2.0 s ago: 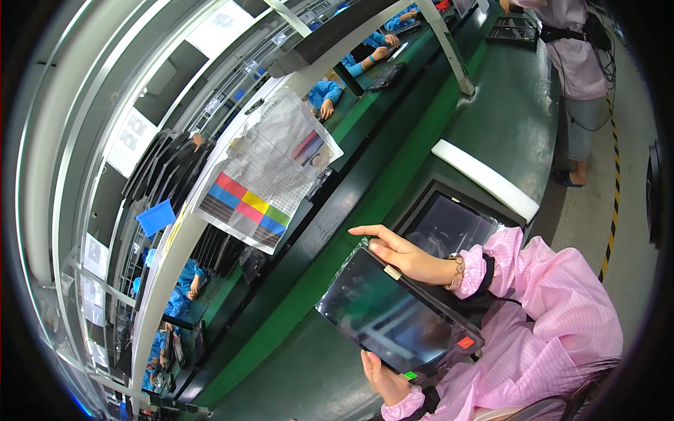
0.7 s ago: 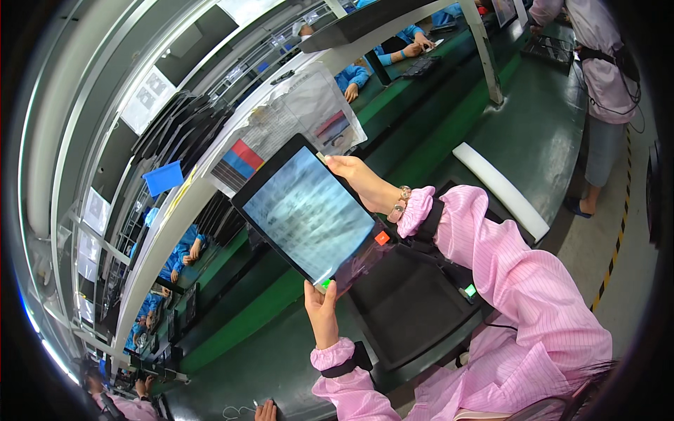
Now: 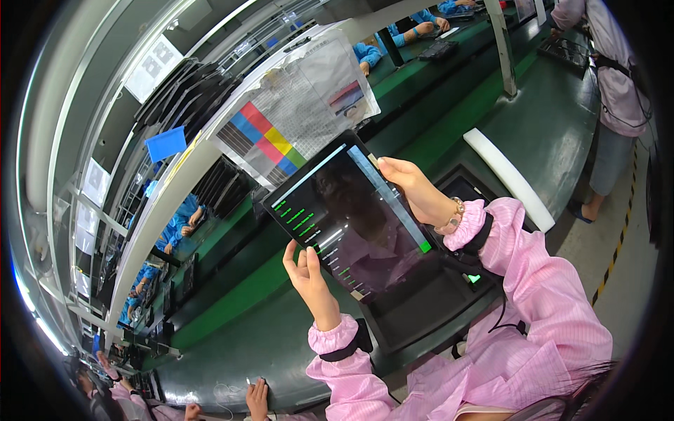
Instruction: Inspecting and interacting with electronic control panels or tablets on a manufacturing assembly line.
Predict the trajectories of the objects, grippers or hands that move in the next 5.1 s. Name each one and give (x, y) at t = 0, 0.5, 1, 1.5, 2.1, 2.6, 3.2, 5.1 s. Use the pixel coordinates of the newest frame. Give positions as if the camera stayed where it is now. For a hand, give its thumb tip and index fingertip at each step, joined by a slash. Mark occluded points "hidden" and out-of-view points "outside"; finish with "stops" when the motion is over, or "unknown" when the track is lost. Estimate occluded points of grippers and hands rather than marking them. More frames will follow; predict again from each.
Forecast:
black tablet: (350, 216) (358, 225) (368, 230) (363, 228) (361, 229) (361, 227) (381, 259) hidden
black tablet: (461, 192) (461, 192) (461, 192) (461, 192) (461, 192) (461, 192) (461, 192) (435, 256)
left hand: (312, 254)/(299, 242) (331, 287)/(295, 267) (372, 317)/(320, 296) (366, 315)/(317, 298) (362, 314)/(315, 298) (364, 313)/(317, 297) (331, 311)/(335, 293) (382, 317)/(381, 299)
right hand: (381, 162)/(362, 170) (392, 168)/(375, 177) (398, 171)/(375, 183) (392, 173)/(367, 185) (390, 173)/(366, 187) (389, 174)/(367, 184) (409, 181)/(387, 193) (414, 203)/(402, 175)

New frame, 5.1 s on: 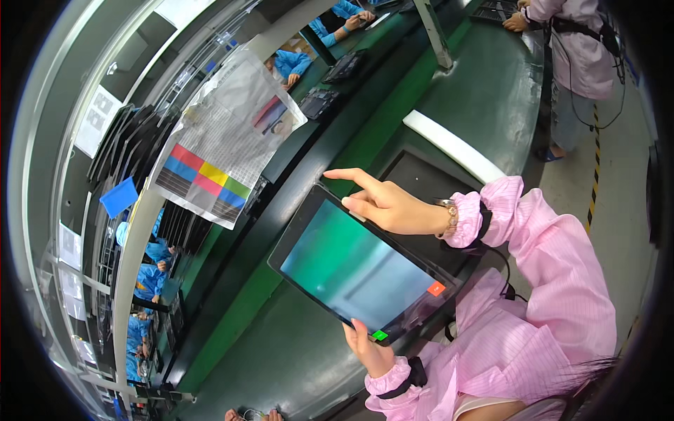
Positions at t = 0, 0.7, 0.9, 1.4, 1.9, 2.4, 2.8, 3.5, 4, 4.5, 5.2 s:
black tablet: (360, 265) (347, 276) (318, 276) (251, 201) (253, 194) (286, 233) (303, 239) (294, 241) (289, 241) (289, 241) (294, 253)
left hand: (355, 322)/(350, 304) (347, 333)/(341, 317) (321, 332)/(313, 316) (289, 277)/(268, 255) (291, 265)/(271, 247) (269, 275)/(249, 263) (286, 289)/(257, 277) (342, 327)/(273, 307) (341, 328)/(273, 310) (341, 330)/(272, 311) (309, 332)/(281, 305)
right hand: (348, 207)/(332, 181) (343, 211)/(326, 210) (329, 210)/(316, 235) (265, 140)/(253, 155) (265, 139)/(253, 152) (316, 171)/(306, 186) (334, 175)/(327, 193) (330, 177)/(307, 187) (325, 180)/(307, 195) (324, 182)/(308, 198) (334, 194)/(315, 205)

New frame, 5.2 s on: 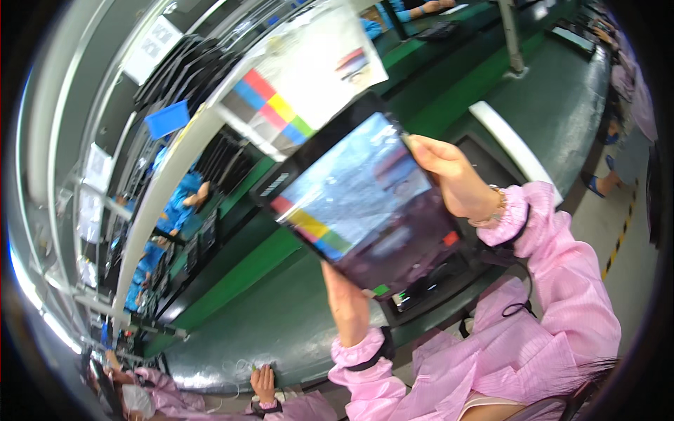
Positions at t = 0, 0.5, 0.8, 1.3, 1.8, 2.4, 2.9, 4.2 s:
black tablet: (421, 289) (421, 289) (421, 289) (421, 289) (268, 312) (240, 316) (240, 316) hidden
black tablet: (360, 198) (459, 212) (483, 192) (481, 190) (357, 263) (281, 296) (281, 296) hidden
black two-slot tray: (463, 253) (463, 253) (463, 253) (438, 222) (304, 294) (246, 314) stops
left hand: (348, 286)/(321, 255) (421, 237)/(427, 218) (452, 205)/(460, 198) (446, 200)/(456, 194) (324, 264)/(331, 259) (236, 357)/(236, 347) (236, 346)/(233, 337) (444, 263)/(422, 225)
right hand: (416, 148)/(393, 155) (502, 106)/(477, 101) (534, 165)/(526, 153) (528, 184)/(521, 173) (394, 279)/(398, 254) (326, 290)/(326, 281) (399, 209)/(389, 210) (386, 271)/(377, 261)

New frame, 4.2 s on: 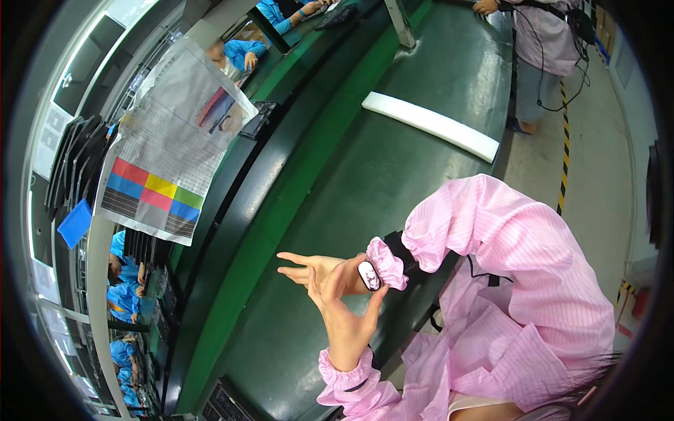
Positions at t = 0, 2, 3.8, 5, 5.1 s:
left hand: (382, 290)/(339, 268) (281, 290)/(293, 272) (294, 288)/(298, 274) stops
right hand: (329, 310)/(317, 301) (332, 223)/(327, 231) unknown

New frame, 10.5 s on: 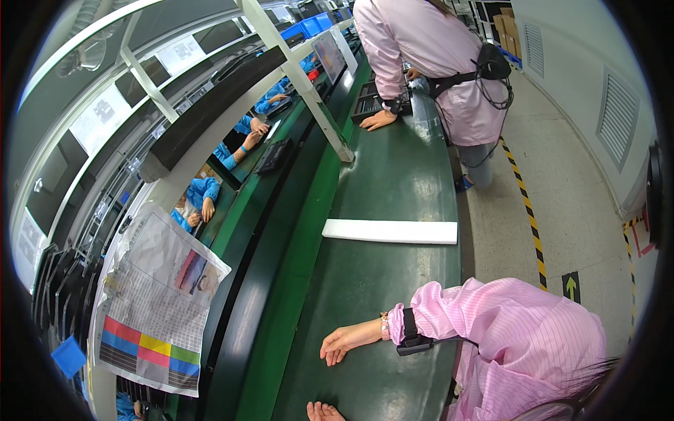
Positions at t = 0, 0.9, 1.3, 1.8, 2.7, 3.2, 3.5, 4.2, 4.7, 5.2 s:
left hand: (314, 415)/(310, 405) (315, 415)/(310, 405) (315, 415)/(310, 405) (316, 416)/(310, 406) (320, 406)/(314, 396) (322, 404)/(314, 394) (321, 404)/(313, 395) (322, 405)/(314, 395) (323, 406)/(315, 396) (331, 402)/(316, 393)

